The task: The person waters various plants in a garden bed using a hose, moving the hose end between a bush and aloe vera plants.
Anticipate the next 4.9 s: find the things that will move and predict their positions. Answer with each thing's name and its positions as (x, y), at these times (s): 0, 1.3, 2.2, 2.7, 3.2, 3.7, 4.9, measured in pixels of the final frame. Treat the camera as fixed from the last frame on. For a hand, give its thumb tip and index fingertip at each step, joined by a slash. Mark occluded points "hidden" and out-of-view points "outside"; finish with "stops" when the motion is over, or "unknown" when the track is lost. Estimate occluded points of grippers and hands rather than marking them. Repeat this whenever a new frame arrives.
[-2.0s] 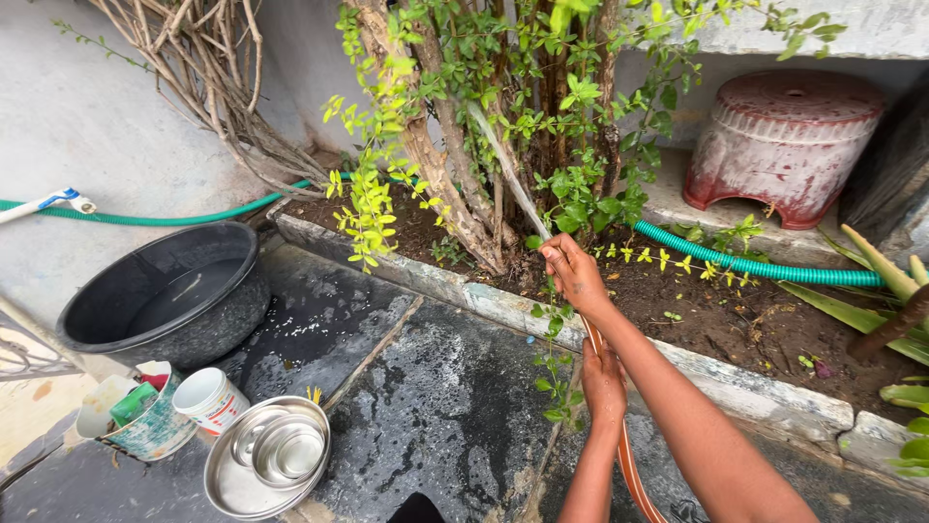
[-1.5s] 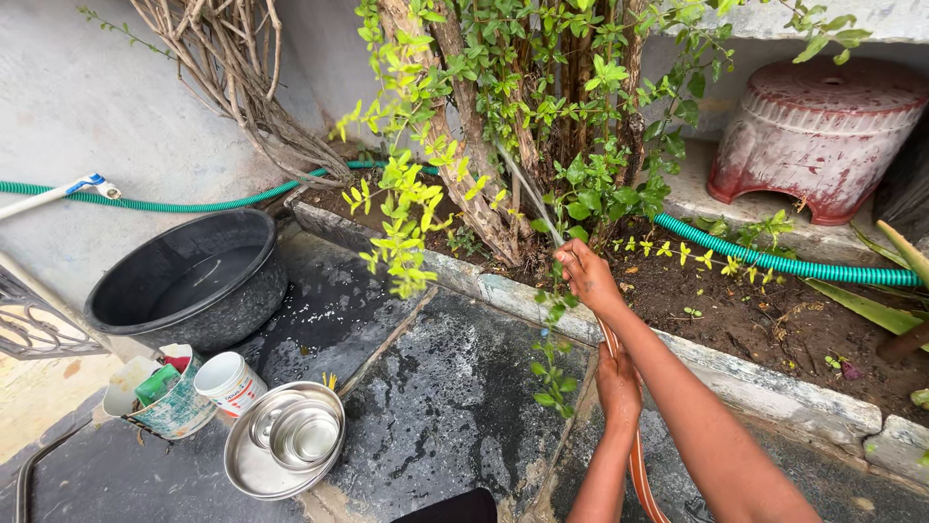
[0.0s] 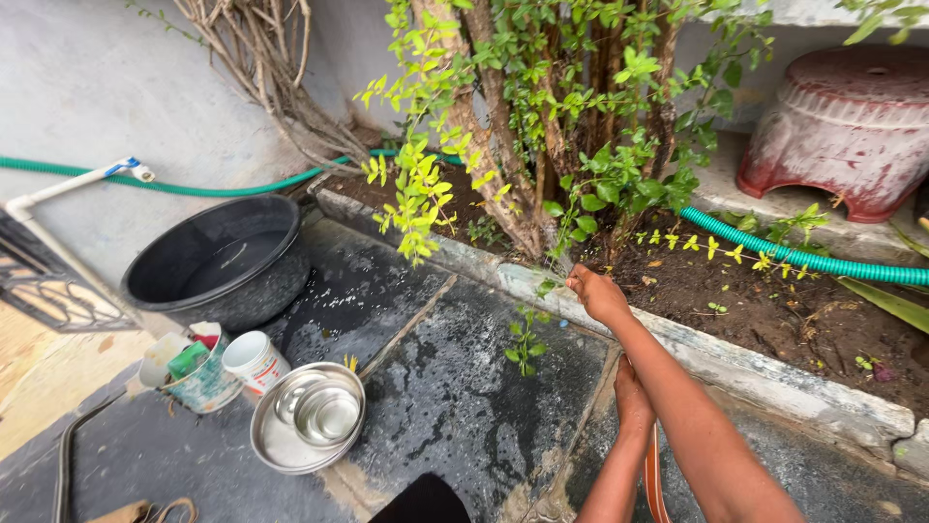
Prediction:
orange hose with white stripes: (652, 458) (604, 458) (610, 458) (616, 460) (631, 452) (639, 451) (723, 348)
left hand: (648, 359)/(646, 356) (599, 371)/(606, 376) (612, 371)/(607, 355) (631, 365)/(616, 345) (641, 347)/(626, 325) (653, 348)/(641, 324) (743, 348)/(726, 321)
right hand: (566, 279)/(572, 283) (554, 290)/(560, 289) (571, 289)/(575, 291) (593, 277)/(595, 280) (598, 246)/(598, 250) (617, 238)/(616, 244) (711, 228)/(712, 235)

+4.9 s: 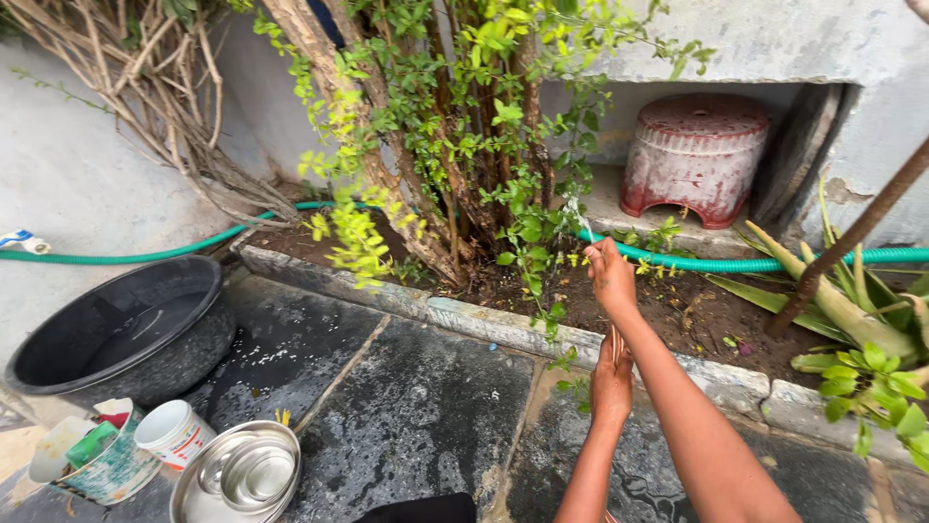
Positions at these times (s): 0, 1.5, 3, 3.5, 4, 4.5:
orange hose with white stripes: (615, 349) (602, 368) (610, 372) (609, 374) (608, 374) (597, 372)
left hand: (629, 345)/(615, 325) (613, 371)/(603, 351) (622, 375)/(610, 355) (621, 380)/(611, 362) (623, 380)/(610, 361) (611, 372)/(595, 354)
right hand: (589, 248)/(591, 255) (577, 280)/(578, 284) (590, 282)/(594, 288) (590, 287)/(592, 295) (589, 288)/(592, 295) (583, 277)/(583, 285)

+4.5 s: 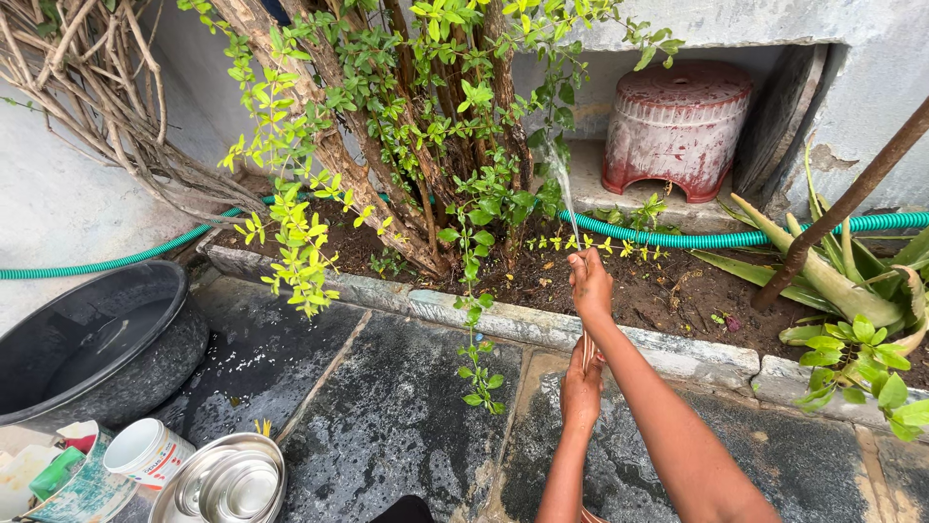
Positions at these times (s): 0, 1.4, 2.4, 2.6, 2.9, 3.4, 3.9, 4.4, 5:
orange hose with white stripes: (588, 353) (552, 354) (557, 354) (558, 353) (558, 347) (562, 346) (561, 345) (568, 395) (572, 384)
left hand: (602, 353)/(585, 334) (564, 351)/(553, 333) (572, 352)/(556, 333) (569, 351)/(556, 331) (569, 348)/(557, 330) (572, 344)/(558, 326) (573, 343)/(564, 324) (554, 314)/(571, 319) (531, 242)/(550, 244)
right hand: (570, 256)/(571, 264) (523, 259)/(522, 266) (533, 255)/(532, 261) (532, 256)/(533, 263) (535, 255)/(535, 261) (537, 252)/(536, 259) (537, 252)/(535, 258) (536, 237)/(537, 243) (527, 207)/(534, 211)

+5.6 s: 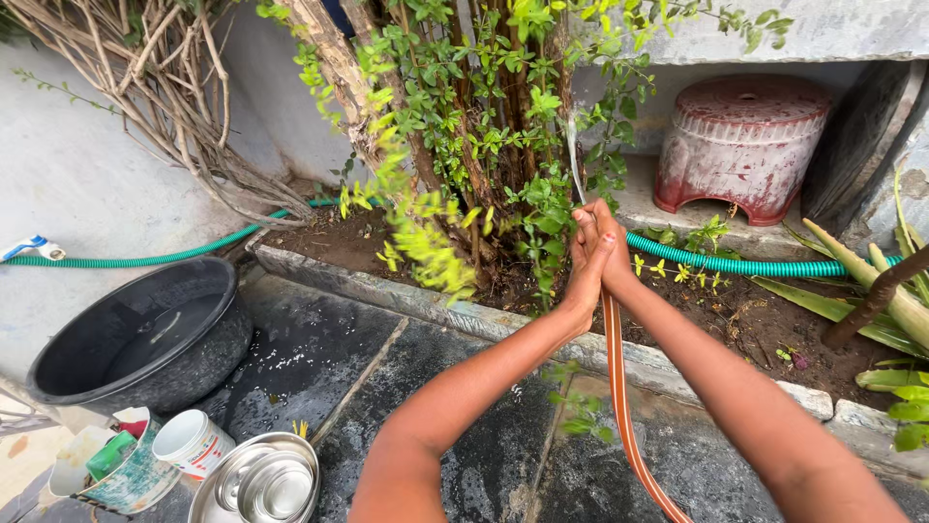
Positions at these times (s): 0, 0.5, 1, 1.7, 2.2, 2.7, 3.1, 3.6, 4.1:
orange hose with white stripes: (618, 407) (611, 408) (630, 393) (638, 379) (648, 381) (654, 378) (666, 375) (662, 371) (654, 370)
left hand: (606, 237)/(592, 230) (585, 237)/(567, 219) (563, 201)/(581, 195) (579, 191)/(571, 164) (574, 182)/(568, 149) (564, 171)/(555, 137) (560, 162)/(549, 134) (565, 155)/(556, 127) (575, 154)/(568, 124)
right hand: (575, 212)/(580, 220) (555, 210)/(561, 214) (576, 166)/(577, 174) (578, 157)/(582, 164) (581, 167)/(586, 172) (599, 160)/(605, 165) (623, 141)/(628, 149) (610, 150)/(614, 156) (600, 129)/(600, 137)

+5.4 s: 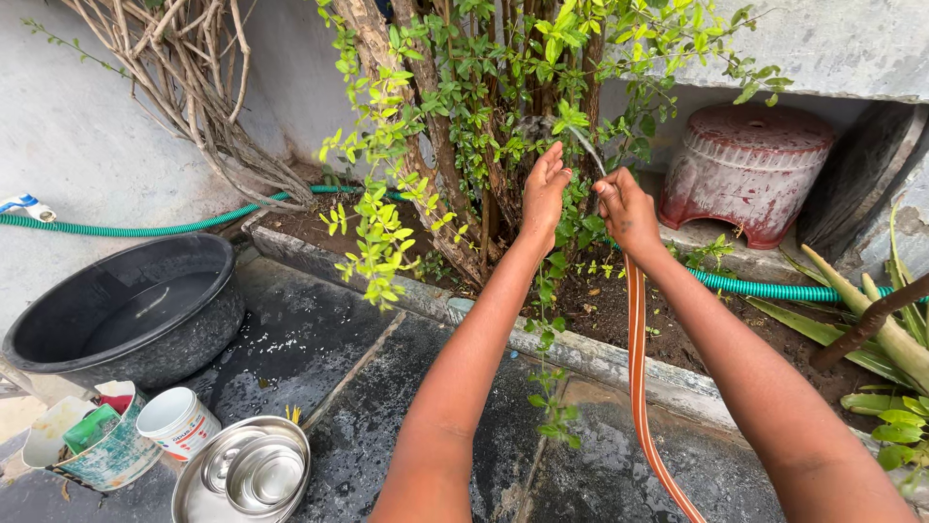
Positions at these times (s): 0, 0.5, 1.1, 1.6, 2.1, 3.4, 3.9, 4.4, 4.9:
orange hose with white stripes: (637, 392) (644, 396) (642, 401) (633, 403) (627, 414) (602, 423) (593, 430) (593, 436) (587, 443)
left hand: (566, 171)/(555, 143) (569, 168)/(558, 141) (569, 173)/(557, 146) (550, 194)/(536, 174) (540, 245)/(525, 253) (541, 213)/(533, 202) (545, 211)/(537, 190) stops
right hand: (598, 184)/(599, 192) (603, 182)/(606, 188) (610, 187)/(611, 195) (603, 199)/(604, 207) (606, 211)/(606, 217) (580, 245)/(583, 252) (580, 252)/(583, 259) (605, 251)/(607, 258) (612, 258)/(614, 267)

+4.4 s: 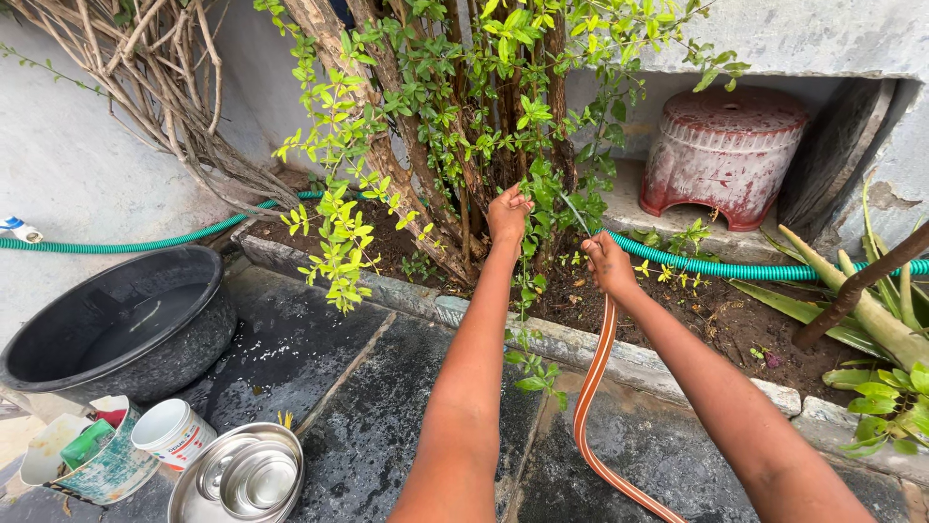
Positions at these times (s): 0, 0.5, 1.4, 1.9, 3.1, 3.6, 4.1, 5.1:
orange hose with white stripes: (579, 429) (575, 436) (569, 443) (571, 446) (573, 440) (572, 442) (573, 441) (587, 433)
left hand: (527, 205)/(517, 184) (528, 205)/(518, 184) (524, 212)/(515, 187) (522, 213)/(520, 183) (541, 202)/(528, 180) (551, 200)/(535, 178) (555, 198)/(540, 176) (577, 199)/(568, 179)
right hand: (584, 243)/(586, 250) (592, 251)/(594, 259) (539, 265)/(542, 273) (553, 263)/(556, 269) (612, 257)/(612, 264) (621, 260)/(620, 268) (624, 257)/(621, 267) (632, 228)/(630, 237)

